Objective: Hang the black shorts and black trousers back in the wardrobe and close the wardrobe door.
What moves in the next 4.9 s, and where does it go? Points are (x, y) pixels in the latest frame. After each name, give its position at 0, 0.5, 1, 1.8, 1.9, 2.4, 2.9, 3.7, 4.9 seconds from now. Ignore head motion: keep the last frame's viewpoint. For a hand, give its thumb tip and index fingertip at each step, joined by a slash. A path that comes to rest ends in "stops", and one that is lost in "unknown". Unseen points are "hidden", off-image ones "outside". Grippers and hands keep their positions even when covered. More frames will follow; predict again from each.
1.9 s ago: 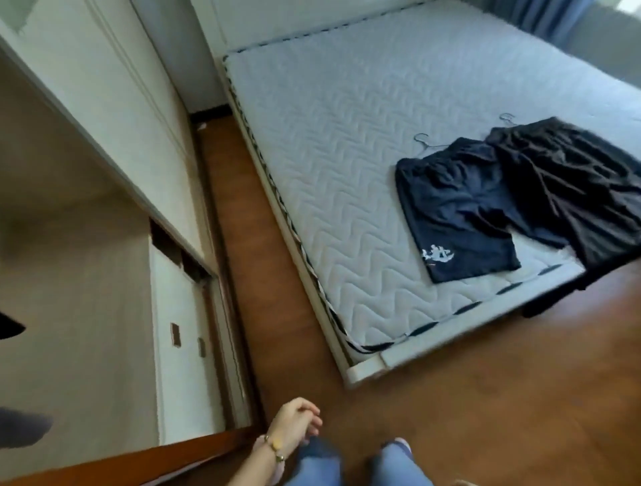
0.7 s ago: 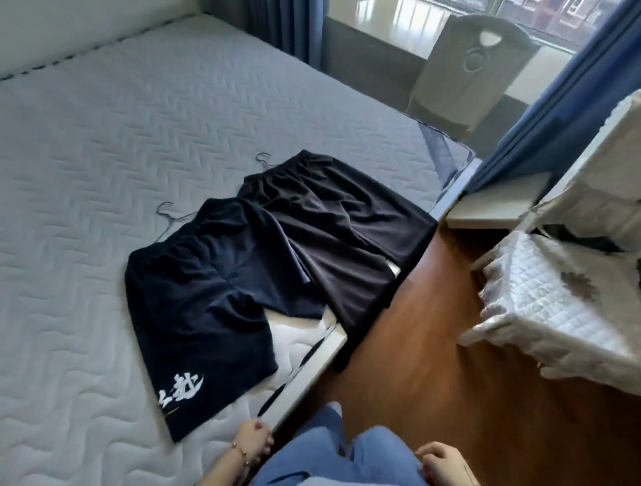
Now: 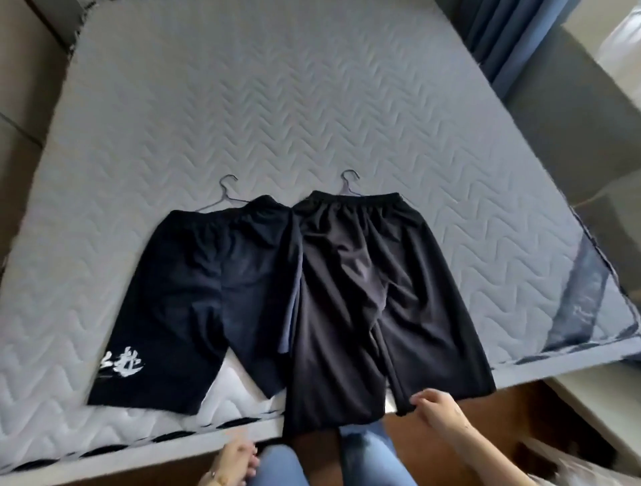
dark shorts with white print on purple hanger: (205, 296) (205, 296) (205, 296) (239, 268) (241, 268) (210, 272) (120, 320) hidden hidden
black trousers on purple hanger: (376, 301) (376, 301) (368, 264) (366, 256) (371, 259) (363, 263) (360, 247) outside outside
left hand: (258, 448)/(252, 465) (277, 307)/(288, 302) (226, 226)/(227, 221) (202, 211)/(196, 211) (206, 211)/(198, 220) (189, 216)/(182, 226) (3, 262)/outside unknown
right hand: (421, 417)/(409, 417) (387, 269)/(378, 267) (381, 204)/(382, 192) (371, 212)/(372, 206) (371, 209)/(375, 207) (368, 217)/(373, 212) (358, 160)/(367, 162) unknown

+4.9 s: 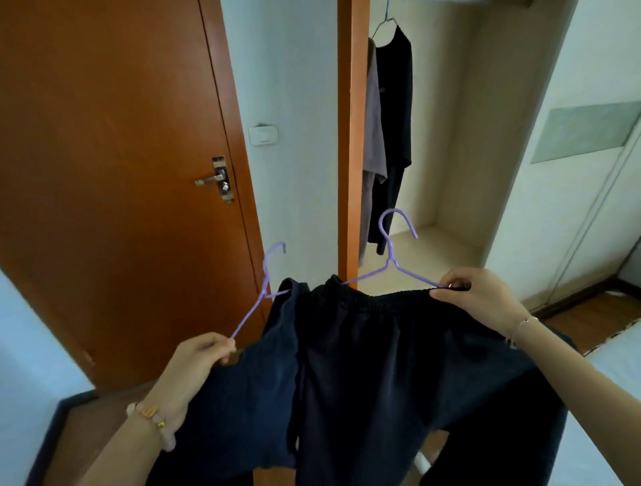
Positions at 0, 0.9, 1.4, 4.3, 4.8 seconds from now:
dark shorts with white print on purple hanger: (240, 401) (366, 242) (428, 173) (400, 82) (408, 80)
black trousers on purple hanger: (406, 371) (475, 280) (514, 199) (441, 96) (440, 88)
left hand: (237, 335)/(230, 361) (391, 211)/(385, 218) (434, 152)/(434, 158) (405, 36)/(396, 42) (408, 43)/(416, 45)
right hand: (428, 292)/(438, 294) (505, 232)/(508, 236) (535, 165)/(538, 168) (450, 44)/(449, 44) (455, 21)/(457, 17)

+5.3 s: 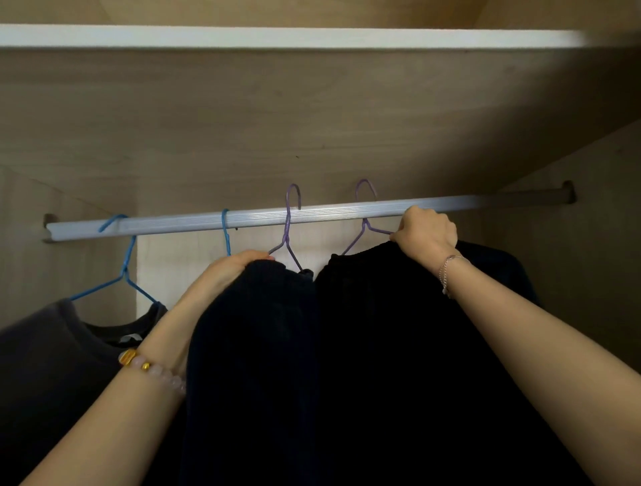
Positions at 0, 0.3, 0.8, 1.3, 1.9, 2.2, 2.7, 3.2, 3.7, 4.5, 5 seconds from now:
dark shorts with white print on purple hanger: (255, 371) (279, 360) (310, 389) (336, 407) (355, 433) (327, 453) outside (306, 442) (353, 437) (429, 431) (379, 448)
black trousers on purple hanger: (416, 361) (426, 369) (437, 394) (465, 404) (477, 412) (469, 428) (474, 476) (477, 437) (543, 444) (580, 432) (572, 448)
left hand: (271, 255)/(271, 263) (279, 238)/(279, 244) (310, 277)/(311, 282) (315, 277)/(320, 288) (348, 293)/(325, 278) (318, 324)/(296, 292) (265, 380)/(269, 351) (305, 322)/(296, 298) (335, 325)/(332, 294) (403, 306)/(387, 288) (350, 287)/(351, 288)
right hand: (401, 231)/(408, 225) (414, 244)/(424, 239) (429, 257)/(431, 255) (460, 261)/(453, 259) (472, 292)/(463, 267) (471, 298)/(457, 267) (480, 300)/(473, 263) (476, 291)/(483, 277) (556, 282)/(559, 278) (550, 287)/(547, 275) (546, 289)/(536, 280)

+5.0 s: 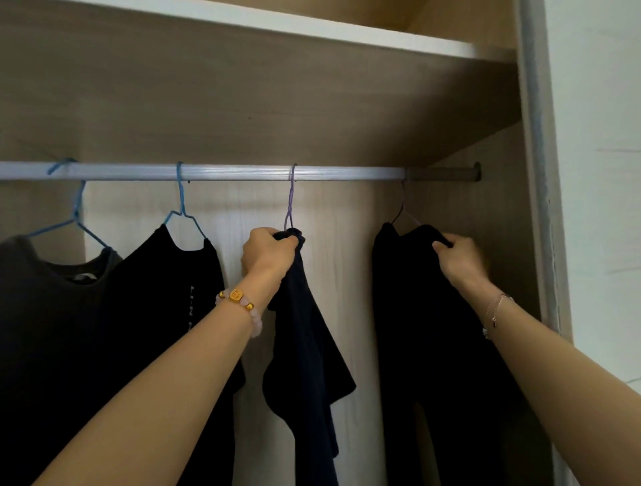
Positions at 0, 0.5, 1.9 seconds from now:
dark shorts with white print on purple hanger: (303, 351) (285, 365) (281, 343)
black trousers on purple hanger: (436, 351) (438, 368) (396, 346)
left hand: (291, 236)/(292, 238) (293, 244)/(293, 244) (275, 256)/(273, 253)
right hand: (437, 245)/(434, 238) (433, 243)/(434, 236) (406, 246)/(399, 235)

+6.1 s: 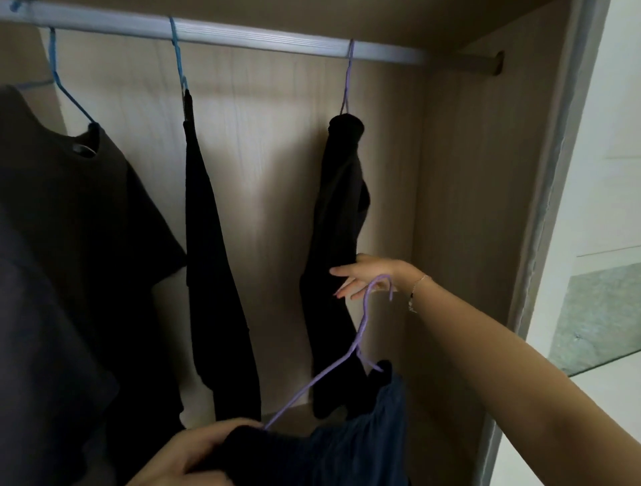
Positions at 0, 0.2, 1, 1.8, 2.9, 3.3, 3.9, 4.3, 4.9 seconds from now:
dark shorts with white print on purple hanger: hidden hidden (385, 229) (416, 222) (390, 212) (373, 216) (350, 144) stops
black trousers on purple hanger: (334, 261) (334, 261) (334, 261) (334, 261) (302, 236) (263, 236) (270, 244) stops
gray T-shirt on blue hanger: (75, 291) (75, 291) (75, 291) (75, 291) (75, 291) (75, 291) (72, 271) (55, 277) (76, 282)
black T-shirt on blue hanger: (215, 291) (215, 291) (215, 291) (215, 291) (215, 291) (215, 291) (208, 245) (207, 249) (210, 271)

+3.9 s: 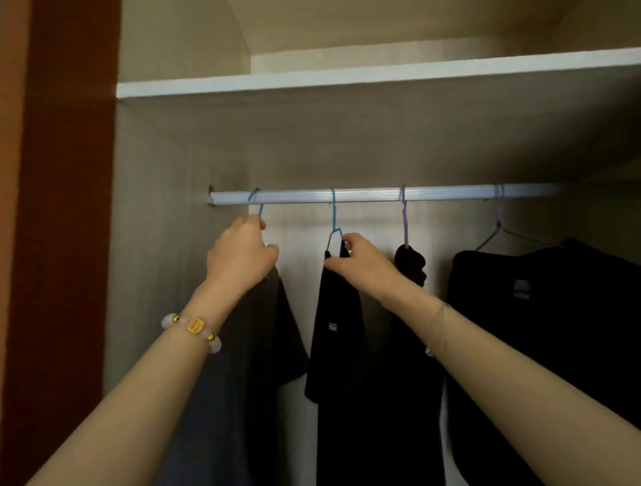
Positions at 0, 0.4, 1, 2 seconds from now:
gray T-shirt on blue hanger: (240, 376) (230, 379) (256, 398) hidden
black T-shirt on blue hanger: (340, 366) (337, 368) (340, 393) (340, 393)
left hand: (267, 246)/(260, 227) (221, 268)/(222, 266) (254, 338)/(253, 306) outside
right hand: (324, 261)/(338, 238) (335, 284)/(326, 278) (402, 340)/(389, 314) outside

